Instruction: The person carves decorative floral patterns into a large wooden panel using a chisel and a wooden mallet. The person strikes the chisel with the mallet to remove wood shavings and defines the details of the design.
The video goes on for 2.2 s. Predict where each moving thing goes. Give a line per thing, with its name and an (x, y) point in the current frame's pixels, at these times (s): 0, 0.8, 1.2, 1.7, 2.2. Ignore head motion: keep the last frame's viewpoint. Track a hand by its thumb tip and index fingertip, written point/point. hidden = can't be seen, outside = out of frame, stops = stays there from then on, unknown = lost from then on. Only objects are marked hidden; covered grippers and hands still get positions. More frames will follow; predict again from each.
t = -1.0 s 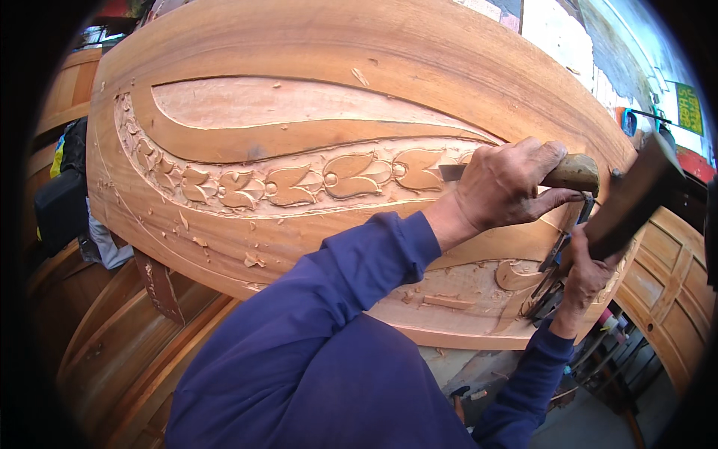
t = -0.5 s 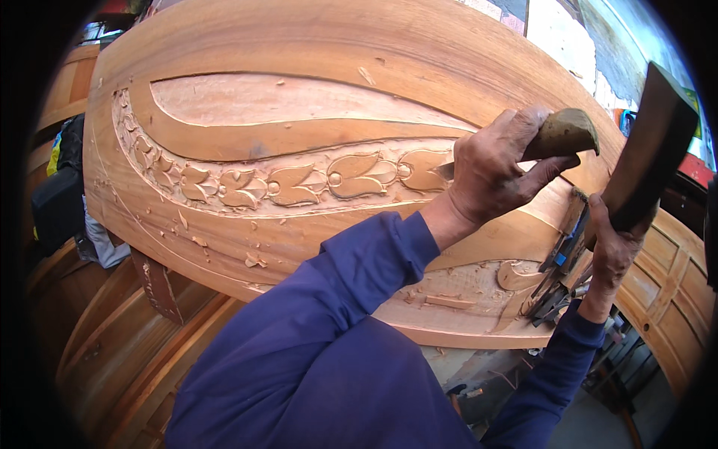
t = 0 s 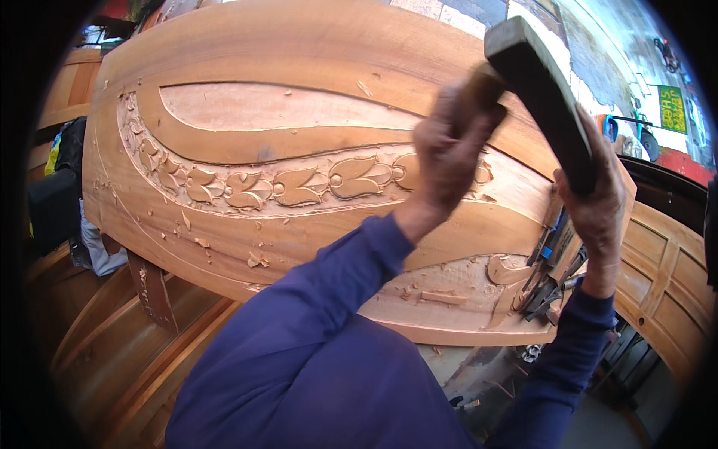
dark wooden block mallet: (543, 99) (532, 337) (533, 332) (530, 324) (527, 341)
wide chisel with thick tan wooden handle: (473, 103) (484, 244) (518, 244) (508, 222) (508, 222)
narrow chisel with dark mushroomed handle: hidden (547, 206) (547, 206) (553, 200) (437, 174)
left hand: (490, 110)/(476, 87) (504, 264)/(496, 232) (555, 219)/(550, 177) (556, 213)/(551, 185) (470, 151)/(474, 142)
right hand: (569, 175)/(584, 117) (509, 330)/(523, 329) (509, 321)/(519, 317) (509, 318)/(516, 312) (509, 332)/(514, 323)

